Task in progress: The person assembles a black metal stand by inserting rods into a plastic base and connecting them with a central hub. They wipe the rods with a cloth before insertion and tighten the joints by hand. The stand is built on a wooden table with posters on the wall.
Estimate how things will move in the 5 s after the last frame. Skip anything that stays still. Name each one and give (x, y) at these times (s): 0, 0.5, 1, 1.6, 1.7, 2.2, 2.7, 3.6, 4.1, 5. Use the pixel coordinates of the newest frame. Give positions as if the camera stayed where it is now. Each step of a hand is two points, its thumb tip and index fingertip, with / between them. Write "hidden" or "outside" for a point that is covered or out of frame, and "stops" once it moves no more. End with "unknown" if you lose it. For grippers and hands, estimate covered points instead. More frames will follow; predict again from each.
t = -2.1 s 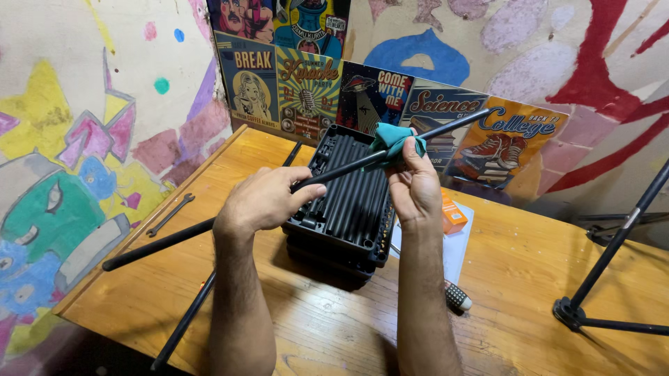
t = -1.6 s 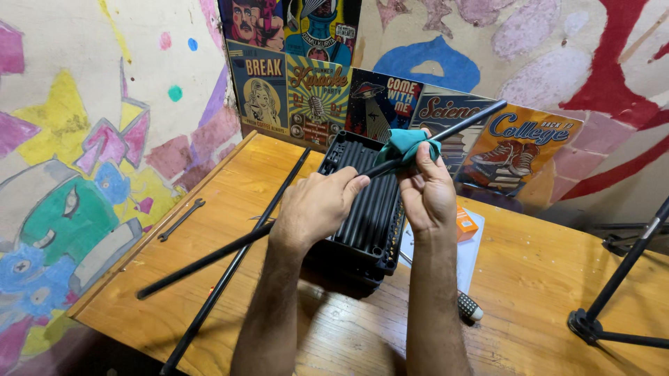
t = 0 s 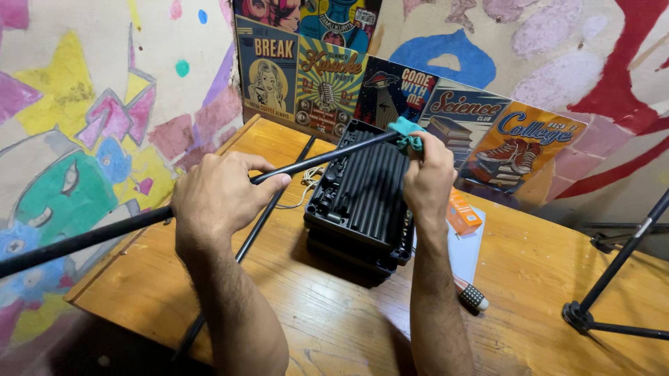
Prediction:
long black metal rod: (209, 201) (227, 184) (230, 185) (328, 212) (361, 227) (578, 222) outside outside outside outside
teal cloth: (408, 135) (312, 168) (277, 231) (277, 231) (277, 231) (277, 231) hidden hidden hidden hidden
black folding stand frame: (625, 266) (625, 266) (625, 266) (625, 266) (625, 266) (625, 266) outside outside outside outside
left hand: (285, 180)/(270, 170) (280, 160)/(272, 150) (286, 161)/(278, 150) (398, 225)/(387, 207) (416, 248)/(408, 227) (665, 319)/outside outside outside outside outside
right hand: (413, 146)/(415, 130) (309, 181)/(317, 161) (313, 188)/(319, 165) (435, 223)/(439, 206) (456, 246)/(463, 230) (665, 337)/outside outside outside outside outside

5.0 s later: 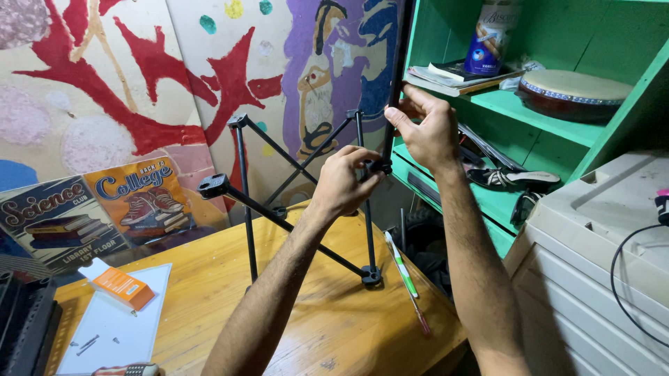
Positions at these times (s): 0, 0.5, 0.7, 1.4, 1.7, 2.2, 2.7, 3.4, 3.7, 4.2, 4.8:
long black metal rod: (399, 63) (401, 73) (396, 70) (392, 80) (390, 96) (396, 101) (400, 116) (389, 153) (401, 158) (405, 166) (408, 170)
left hand: (381, 175)/(379, 161) (381, 174)/(378, 157) (382, 177)/(381, 161) (384, 179)/(374, 165) (399, 212)/(381, 209) (393, 207)/(389, 206) (390, 214)/(388, 215) (378, 271)/(372, 261) (373, 291)/(369, 280) (369, 291)/(372, 279) (374, 289)/(373, 278)
right hand: (389, 109)/(392, 89) (389, 114)/(404, 87) (386, 120)/(400, 93) (384, 148)/(391, 133) (385, 154)/(391, 141) (384, 168)/(392, 156) (383, 203)/(387, 193) (383, 228)/(386, 223) (385, 237)/(387, 230) (383, 255)/(385, 246) (383, 263)/(383, 254)

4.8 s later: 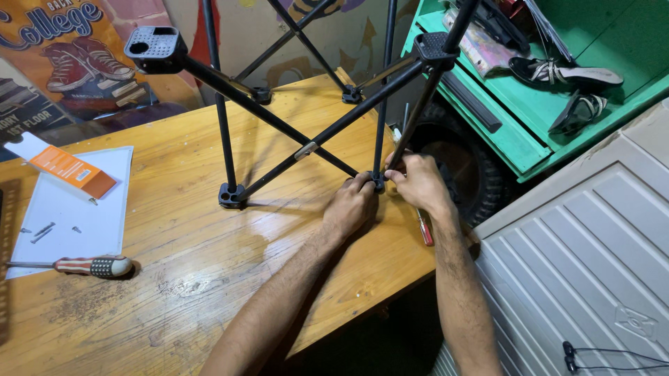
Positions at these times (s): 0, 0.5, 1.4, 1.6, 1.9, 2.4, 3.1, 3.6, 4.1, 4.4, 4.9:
long black metal rod: (447, 50) (448, 57) (447, 56) (447, 56) (451, 57) (458, 52) (462, 46) (462, 40) (468, 35) (463, 32) (459, 34)
black folding stand frame: (301, 94) (302, 96) (301, 96) (299, 97) (300, 97) (307, 93) (312, 90) (311, 87) (316, 86) (315, 84) (307, 93)
left hand: (372, 198)/(373, 186) (373, 196)/(372, 185) (369, 193)/(369, 182) (369, 194)/(372, 181) (370, 196)/(372, 182) (357, 205)/(353, 198) (275, 185)/(264, 188) (277, 180)/(264, 182) (277, 181)/(265, 179) (274, 184)/(261, 177) (278, 198)/(255, 185)
right hand: (388, 171)/(390, 160) (382, 175)/(386, 166) (377, 175)/(383, 170) (377, 177)/(381, 171) (378, 179)/(382, 173) (378, 191)/(387, 178) (375, 187)/(387, 174) (376, 169)/(380, 169) (374, 177)/(379, 168) (377, 177)/(390, 166) (361, 186)/(371, 180)

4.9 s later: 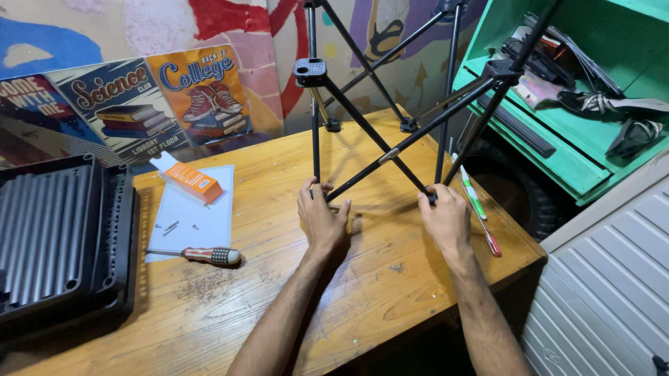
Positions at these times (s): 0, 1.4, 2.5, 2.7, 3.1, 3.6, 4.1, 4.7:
teal cloth: hidden outside outside outside outside outside (75, 236) (166, 186)
black folding stand frame: (395, 110) (94, 272) stops
left hand: (348, 201)/(330, 188) (40, 358)/(20, 374) outside outside outside outside outside outside
right hand: (420, 194)/(429, 189) outside outside outside outside outside (106, 181)/(101, 203) (199, 143)/(193, 161)

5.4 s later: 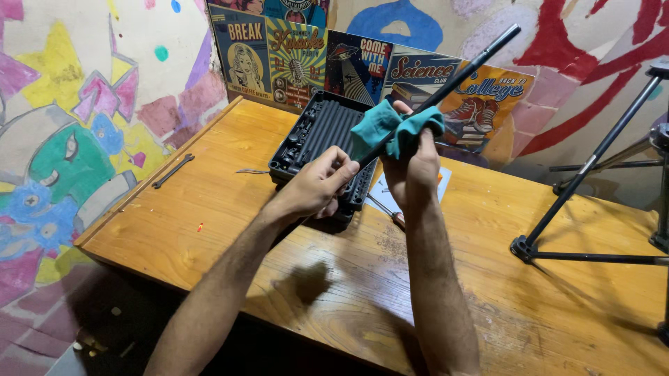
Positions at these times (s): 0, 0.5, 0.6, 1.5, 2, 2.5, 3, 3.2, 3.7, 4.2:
long black metal rod: (382, 144) (358, 184) (340, 182) (277, 134) (275, 124) (278, 110) (265, 113) (255, 113) (255, 112) (405, 89)
teal cloth: (392, 131) (356, 164) (341, 179) (317, 182) (324, 187) (328, 181) (324, 216) (302, 223) (269, 230) (269, 230)
left hand: (353, 166)/(346, 172) (331, 141)/(336, 142) (331, 136)/(341, 152) (291, 139)/(303, 147) (310, 145)/(318, 157) (321, 142)/(327, 150) (282, 105)/(290, 119) (276, 109)/(277, 116) (281, 128)/(274, 133) (414, 133)/(401, 133)
right hand: (426, 126)/(400, 113) (359, 147)/(348, 151) (335, 153)/(327, 163) (315, 178)/(314, 170) (319, 179)/(316, 171) (325, 172)/(317, 164) (330, 217)/(324, 209) (302, 222)/(295, 201) (288, 198)/(284, 164) (390, 169)/(391, 149)

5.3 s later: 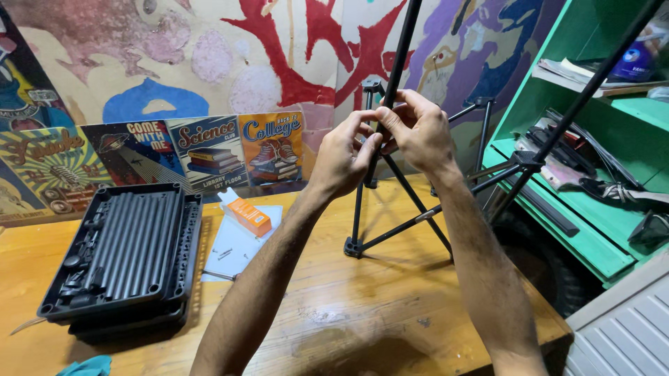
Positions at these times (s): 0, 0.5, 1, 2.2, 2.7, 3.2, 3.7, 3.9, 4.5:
long black metal rod: (395, 78) (406, 57) (403, 49) (382, 65) (376, 91) (367, 126) (373, 144) (379, 145) (387, 150)
left hand: (378, 136)/(378, 115) (386, 111)/(387, 90) (382, 106)/(383, 85) (371, 180)/(360, 144) (365, 194)/(362, 180) (357, 212)/(356, 198) (351, 253)/(348, 228) (350, 259)/(350, 238) (353, 255)/(352, 243)
right hand: (380, 110)/(381, 102) (392, 82)/(391, 78) (385, 80)/(388, 70) (368, 123)/(368, 114) (375, 137)/(385, 131) (351, 202)/(357, 191) (351, 221)/(356, 219) (353, 229)/(356, 220) (357, 238)/(362, 232)

